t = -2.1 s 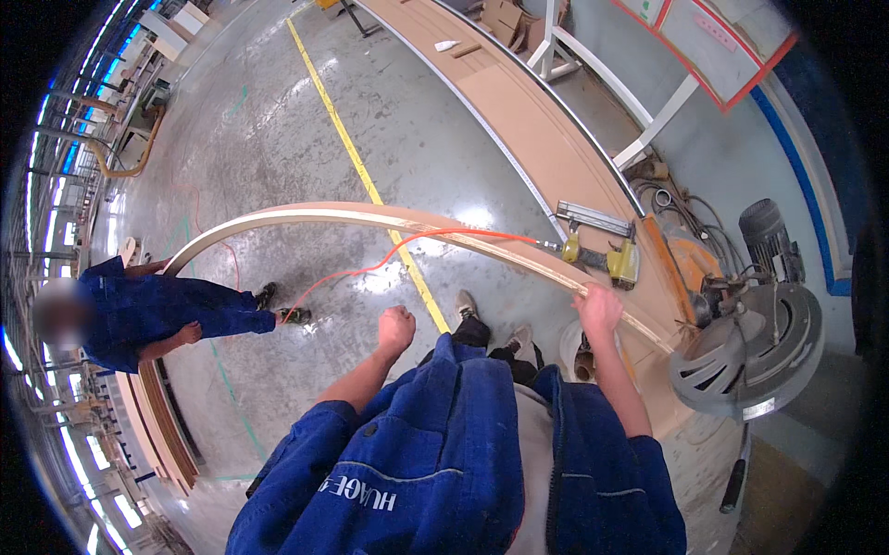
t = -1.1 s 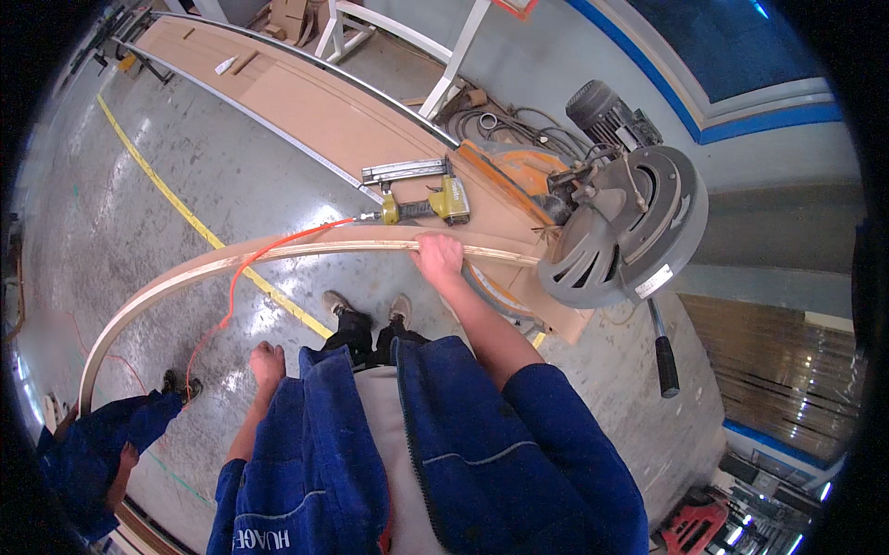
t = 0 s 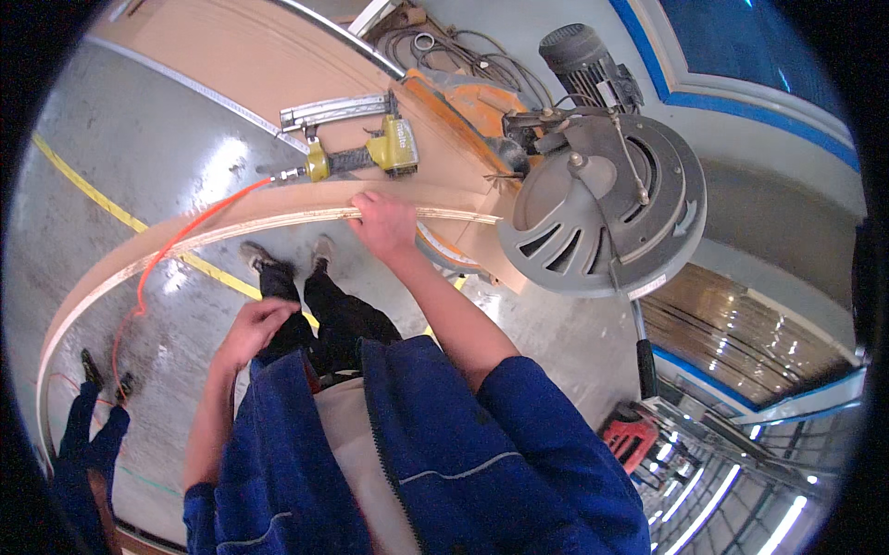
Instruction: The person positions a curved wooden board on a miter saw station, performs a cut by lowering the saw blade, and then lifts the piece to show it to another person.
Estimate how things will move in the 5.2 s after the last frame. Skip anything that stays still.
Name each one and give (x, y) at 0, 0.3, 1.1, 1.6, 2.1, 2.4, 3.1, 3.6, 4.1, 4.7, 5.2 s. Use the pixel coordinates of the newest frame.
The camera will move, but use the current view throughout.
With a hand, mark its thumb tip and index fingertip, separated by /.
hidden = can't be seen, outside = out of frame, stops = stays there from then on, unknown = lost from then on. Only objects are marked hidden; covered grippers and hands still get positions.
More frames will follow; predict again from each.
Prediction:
curved wooden board: (195, 232) (208, 234) (202, 225) (211, 222) (204, 226) (190, 231) (195, 230) (194, 228) (102, 277) (101, 280) (124, 261)
left hand: (284, 315)/(294, 311) (424, 303)/(440, 279) (210, 313)/(216, 316) (287, 318)/(326, 289) (207, 372)/(202, 372) (212, 342)/(207, 335) (220, 314)/(221, 308) (225, 317)/(227, 308) (231, 360)/(233, 357) (213, 363)/(216, 360) (218, 353)/(217, 347)
right hand: (352, 220)/(360, 209) (356, 225)/(363, 213) (345, 218)/(352, 205) (348, 209)/(351, 199) (354, 206)/(349, 201) (350, 210)/(351, 200) (354, 206)/(351, 200) (353, 206)/(351, 197) (362, 205)/(364, 189) (362, 208)/(369, 193) (355, 207)/(359, 190)

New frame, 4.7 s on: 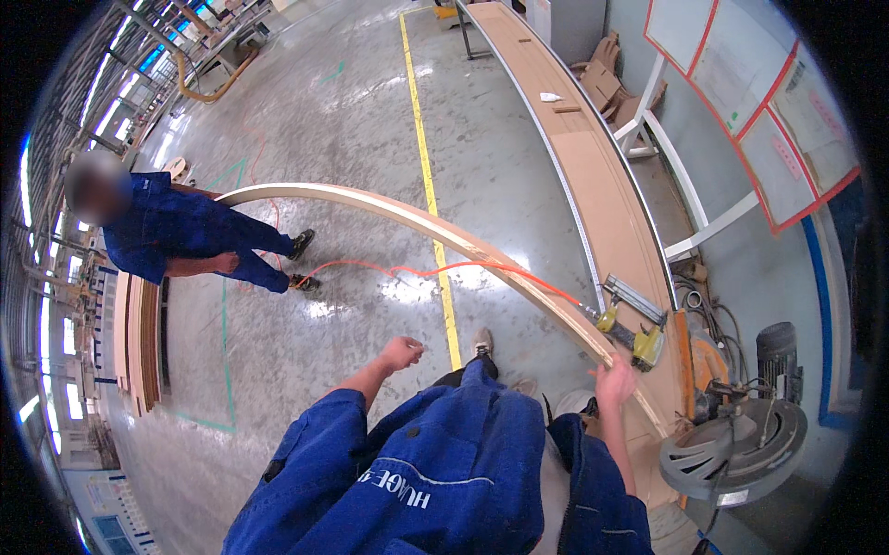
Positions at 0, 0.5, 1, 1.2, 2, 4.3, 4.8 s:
curved wooden board: (433, 228) (457, 241) (524, 279) (516, 277) (454, 236) (505, 266) (497, 262)
left hand: (421, 349)/(421, 351) (431, 349)/(430, 347) (410, 344)/(410, 341) (419, 345)/(420, 343) (421, 314)/(412, 299) unknown

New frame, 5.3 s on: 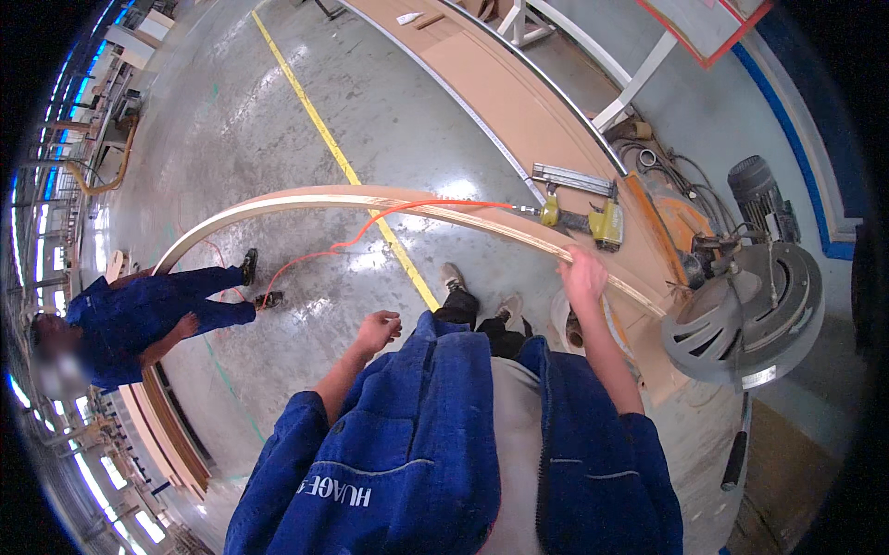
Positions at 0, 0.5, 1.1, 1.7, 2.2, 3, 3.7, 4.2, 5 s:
curved wooden board: (382, 200) (425, 205) (377, 196) (356, 195) (330, 183) (313, 181) (346, 178) (399, 193) (406, 202)
yellow nail gun with orange hose: (579, 212) (579, 212) (586, 190) (390, 350) (388, 411) (397, 366) (402, 280) (399, 267) (402, 271)
left hand: (396, 322)/(397, 318) (514, 234)/(517, 223) (569, 206)/(572, 190) (388, 383)/(377, 382) (375, 436)/(368, 442) (364, 404)/(364, 409) (347, 322)/(347, 324) (306, 310)/(306, 307) (403, 305)/(401, 292)
right hand: (563, 263)/(566, 251) (560, 263)/(563, 257) (563, 263)/(564, 257) (569, 260)/(574, 243) (580, 252)/(589, 232) (560, 269)/(586, 214) (554, 276)/(571, 225) (547, 282)/(576, 229) (531, 289)/(567, 249)

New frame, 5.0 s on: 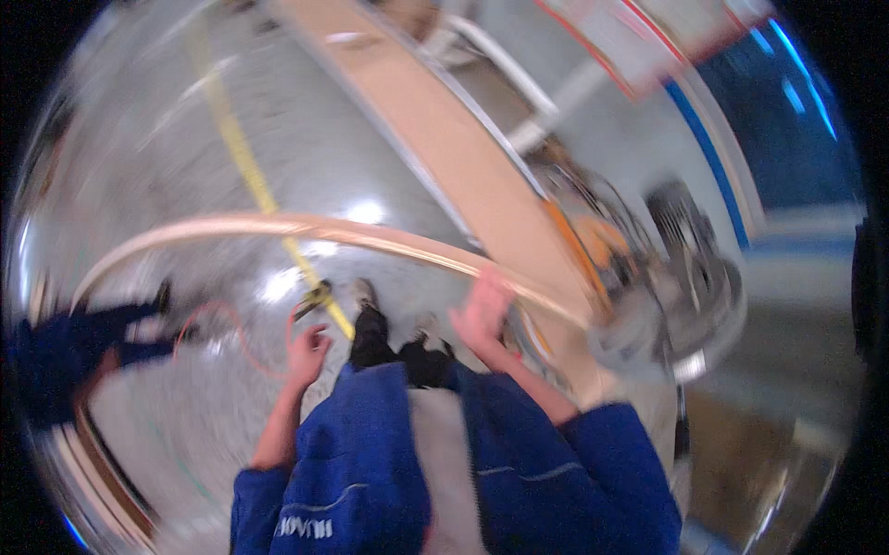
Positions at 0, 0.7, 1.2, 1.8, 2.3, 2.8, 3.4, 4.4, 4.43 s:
curved wooden board: (326, 230) (410, 249) (405, 250) (412, 259) (409, 261) stops
left hand: (331, 336)/(327, 323) (386, 269)/(392, 237) (402, 235)/(389, 226) (403, 256)/(382, 251) (400, 256)/(375, 253) stops
right hand: (456, 308)/(490, 268) (497, 307)/(523, 311) (540, 290)/(544, 297) (541, 300)/(537, 303) (532, 304)/(527, 307) (538, 302)/(535, 300) (537, 303)/(533, 304) stops

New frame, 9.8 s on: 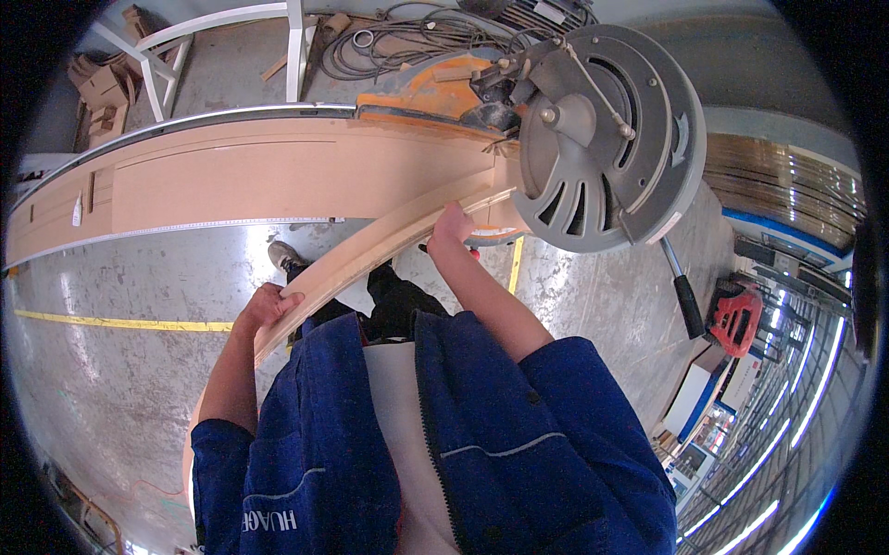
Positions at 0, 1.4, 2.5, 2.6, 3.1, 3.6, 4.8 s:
left hand: (302, 297)/(284, 305) (304, 296)/(284, 307) (304, 296)/(284, 304) (304, 295)/(284, 304) (305, 296)/(290, 297) (308, 293)/(302, 297) (303, 290)/(289, 306)
right hand: (449, 202)/(445, 204) (449, 201)/(446, 202) (449, 201)/(443, 203) (449, 200)/(443, 203) (454, 195)/(451, 196) (451, 199)/(452, 198) (490, 226)/(474, 249)

